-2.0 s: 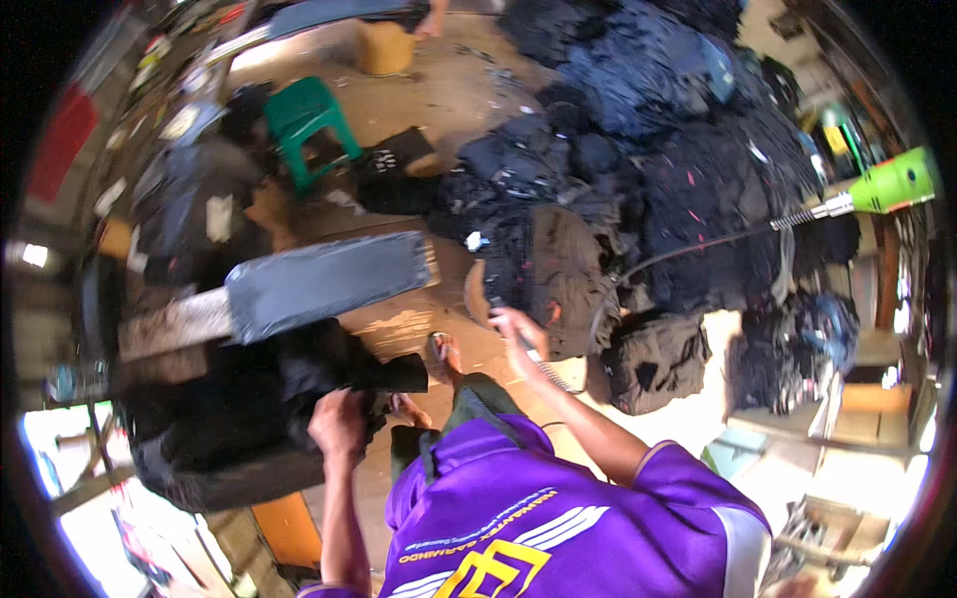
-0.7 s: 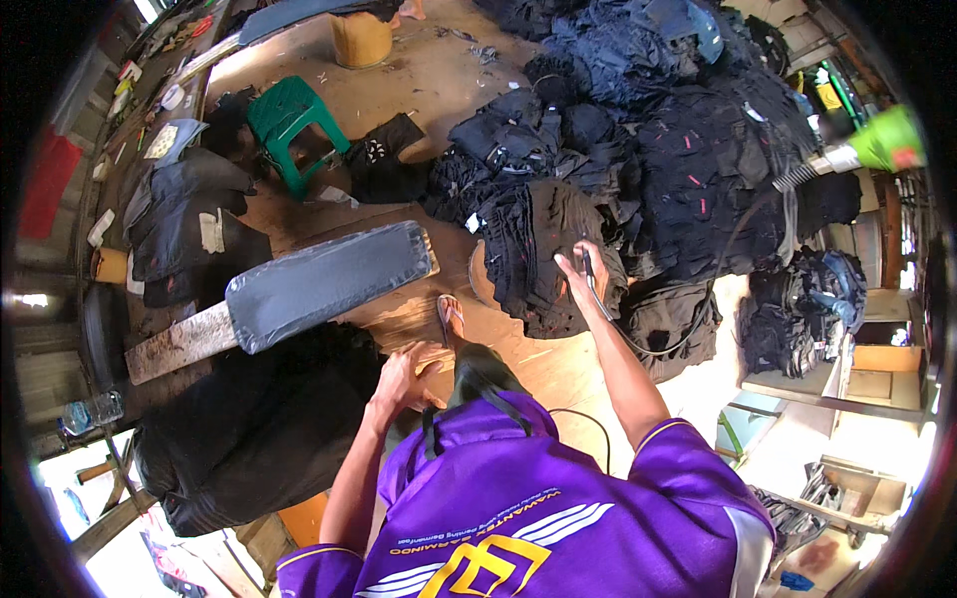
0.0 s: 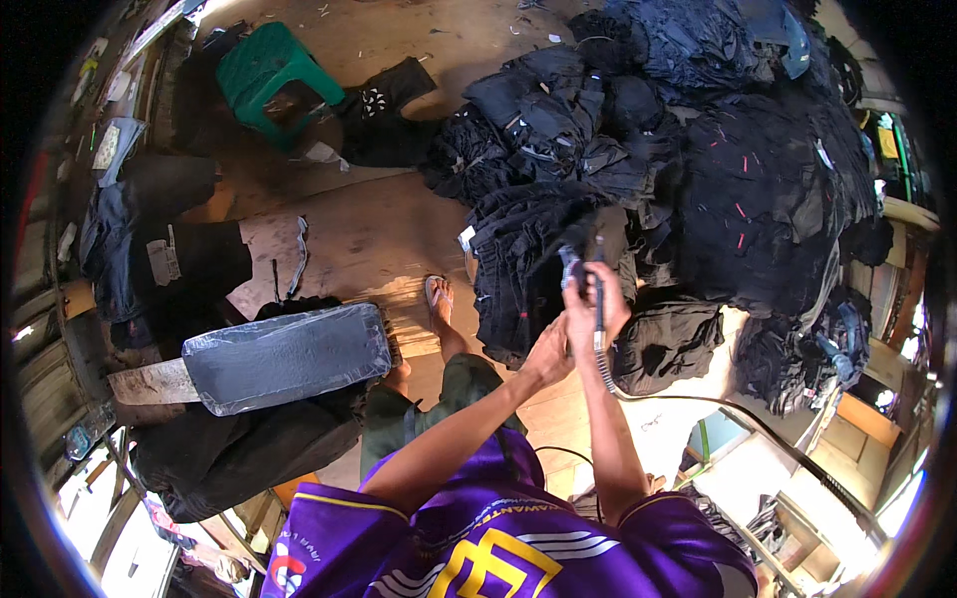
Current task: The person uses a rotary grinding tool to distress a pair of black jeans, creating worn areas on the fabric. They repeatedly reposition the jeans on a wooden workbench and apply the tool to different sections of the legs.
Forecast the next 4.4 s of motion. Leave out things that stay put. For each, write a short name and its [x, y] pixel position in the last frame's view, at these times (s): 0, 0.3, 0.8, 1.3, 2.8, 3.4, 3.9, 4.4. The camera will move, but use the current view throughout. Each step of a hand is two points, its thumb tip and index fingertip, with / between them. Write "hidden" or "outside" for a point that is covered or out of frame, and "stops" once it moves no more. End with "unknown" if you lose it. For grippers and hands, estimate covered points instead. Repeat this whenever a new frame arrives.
rotary grinder handpiece on flexible shaft: [597, 303] [421, 320] [340, 391] [323, 330] [247, 353] [248, 354] [254, 354] [253, 361]
black jeans: [586, 269] [523, 318] [244, 408] [236, 388] [200, 394] [196, 397] [201, 393] [203, 395]
left hand: [583, 350]/[578, 310] [429, 353]/[436, 346] [177, 381]/[143, 378] [187, 356]/[197, 349] [214, 335]/[182, 331] stops
right hand: [573, 284]/[587, 269] [410, 297]/[406, 274] [310, 387]/[315, 370] [298, 332]/[309, 304] [244, 351]/[225, 345] [245, 352]/[226, 346] [251, 351]/[233, 345] [251, 358]/[234, 351]

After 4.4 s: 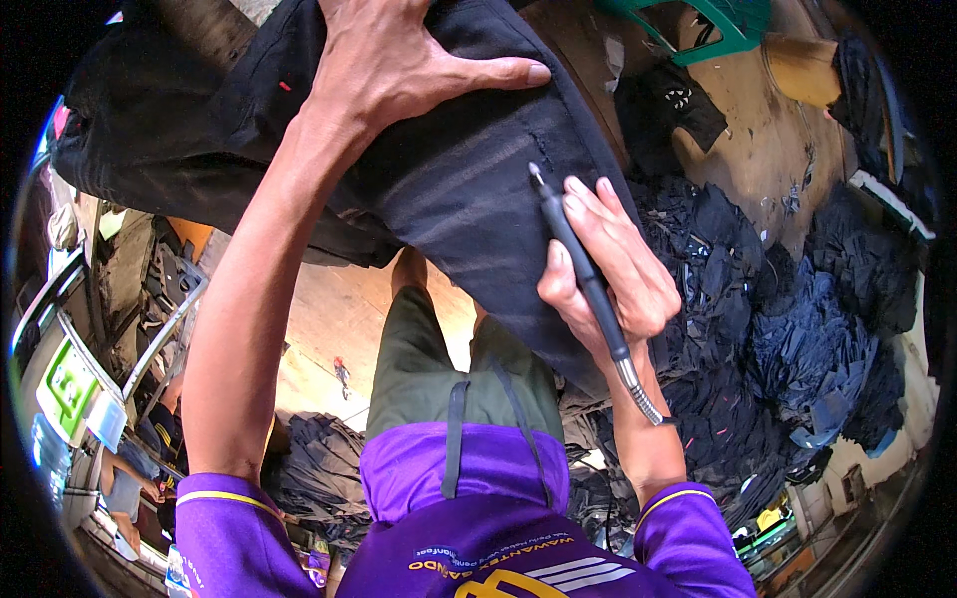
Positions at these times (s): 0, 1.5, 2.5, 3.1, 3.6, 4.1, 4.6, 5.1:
rotary grinder handpiece on flexible shaft: [580, 265] [597, 364] [530, 343] [531, 326] [547, 321] [544, 326] stops
black jeans: [456, 179] [513, 199] [469, 166] [478, 168] [474, 160] [476, 170] stops
left hand: [533, 80]/outside [502, 32]/outside outside outside stops
right hand: [559, 235]/[569, 199] [578, 347]/[575, 312] [510, 319]/[515, 296] [517, 298]/[521, 274] [519, 298]/[525, 275] [521, 300]/[528, 277] [529, 295]/[539, 269] [528, 299]/[537, 273]

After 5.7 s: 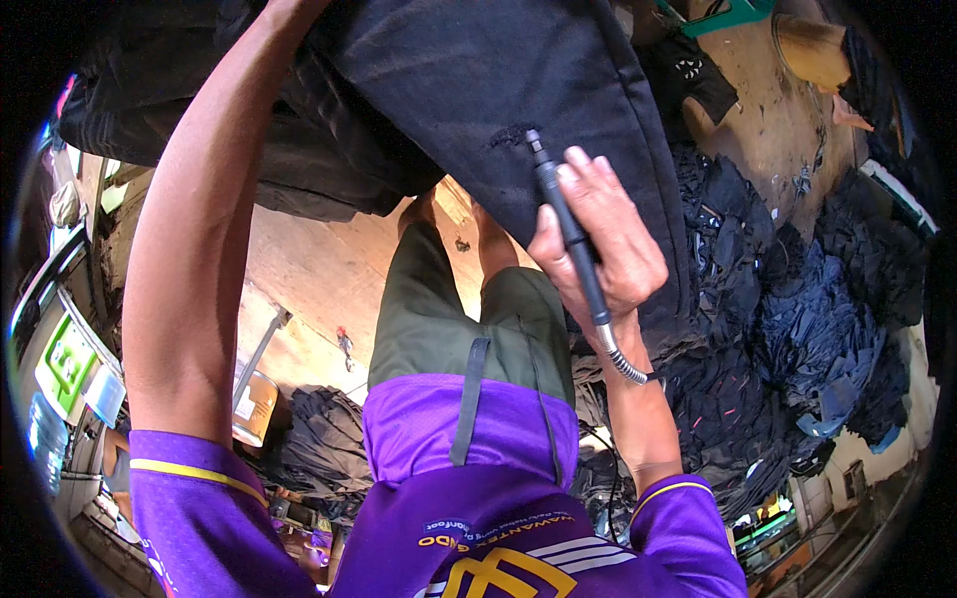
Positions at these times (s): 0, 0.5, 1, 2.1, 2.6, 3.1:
rotary grinder handpiece on flexible shaft: [573, 233] [557, 247] [550, 255] [561, 253] [564, 260] [586, 275]
right hand: [546, 208]/[556, 175] [541, 212]/[551, 180] [538, 218]/[548, 186] [551, 219]/[564, 188] [556, 226]/[568, 194] [557, 236]/[572, 206]

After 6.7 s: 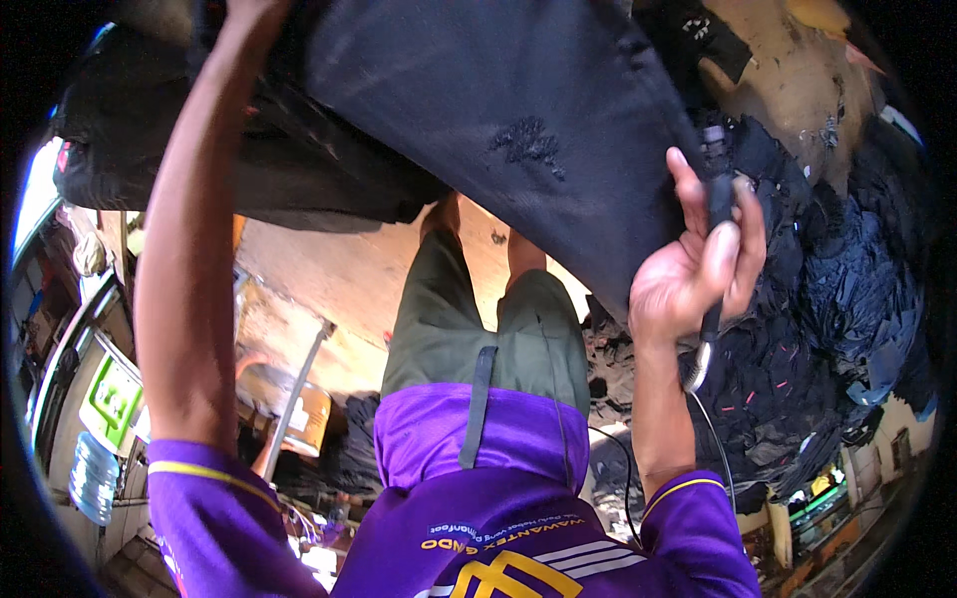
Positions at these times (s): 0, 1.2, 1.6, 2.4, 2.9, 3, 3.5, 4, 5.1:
rotary grinder handpiece on flexible shaft: [718, 239] [827, 422] [734, 308] [632, 231] [432, 156] [526, 179] [504, 162] [491, 167] [495, 162]
black jeans: hidden [752, 341] [640, 181] [515, 121] [455, 69] [456, 55] [442, 39] [424, 50] [439, 57]
right hand: [721, 237]/[727, 170] [840, 403]/[842, 416] [704, 311]/[731, 297] [535, 218]/[650, 216] [396, 145]/[413, 110] [462, 156]/[489, 125] [474, 140]/[448, 96] [470, 140]/[439, 101] [476, 134]/[451, 94]

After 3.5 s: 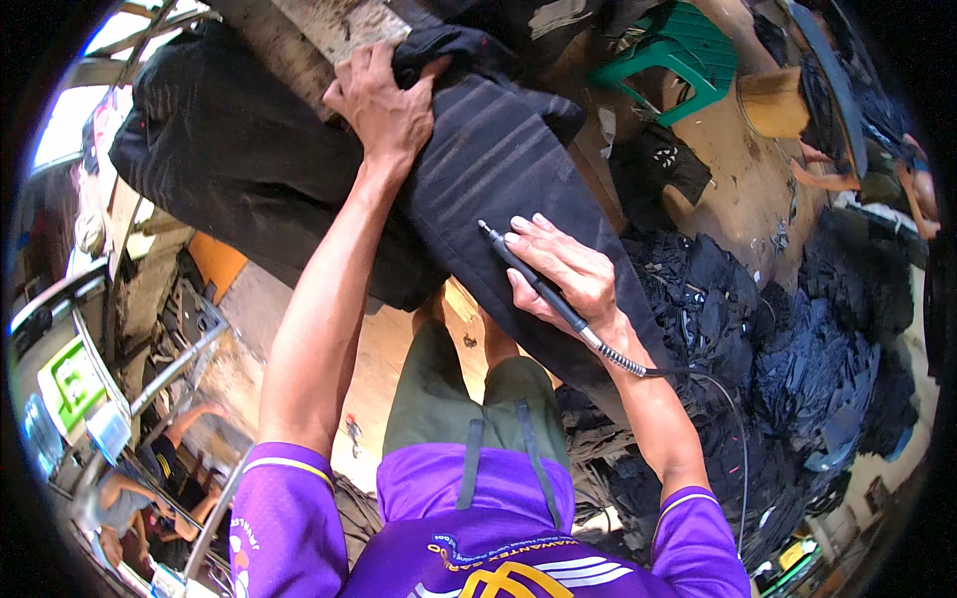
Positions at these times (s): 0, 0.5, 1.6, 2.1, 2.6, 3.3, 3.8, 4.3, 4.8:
rotary grinder handpiece on flexible shaft: [538, 284] [531, 287] [535, 284] [544, 278] [555, 274] [562, 276] [563, 278] [557, 287] [559, 289]
black jeans: [501, 187] [490, 194] [497, 200] [495, 204] [498, 204] [500, 207] stops
right hand: [520, 267]/[515, 238] [518, 267]/[509, 240] [523, 264]/[517, 238] [532, 256]/[528, 230] [540, 258]/[535, 229] [543, 261]/[539, 232] [548, 262]/[543, 234] [551, 265]/[548, 234] [551, 272]/[547, 240]

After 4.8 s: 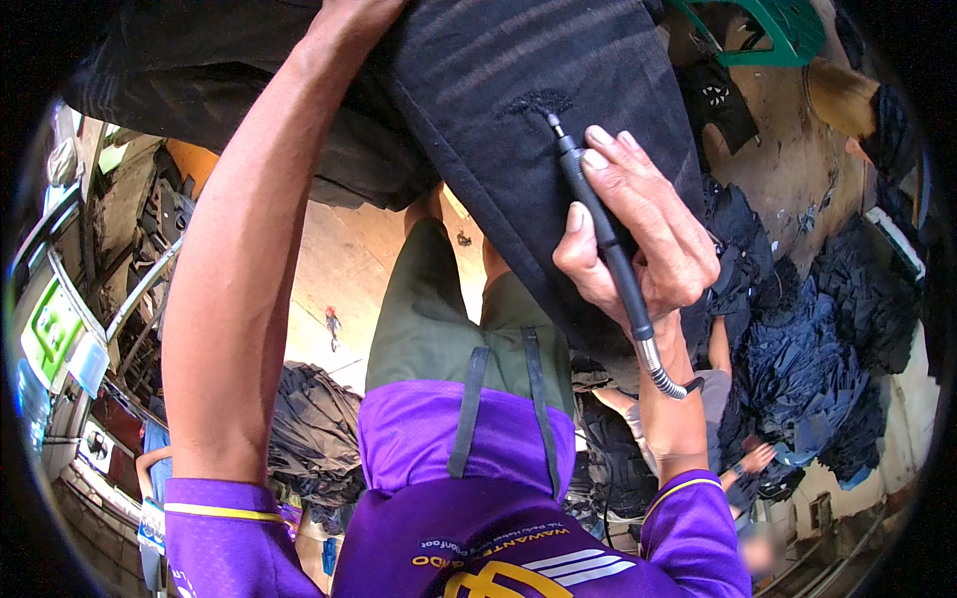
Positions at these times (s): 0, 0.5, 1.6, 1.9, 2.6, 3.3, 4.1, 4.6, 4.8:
rotary grinder handpiece on flexible shaft: [603, 230] [617, 242] [599, 246] [606, 260] [682, 315] [653, 307] [659, 310] [669, 296] [667, 300]
black jeans: [531, 97] [531, 99] [531, 99] [538, 102] [500, 113] [492, 139] [493, 130] stops
right hand: [593, 201]/[598, 151] [606, 212]/[609, 161] [583, 218]/[586, 177] [591, 237]/[596, 196] [671, 288]/[687, 256] [637, 279]/[657, 248] [646, 287]/[664, 258] [661, 273]/[678, 235] [653, 279]/[677, 244]

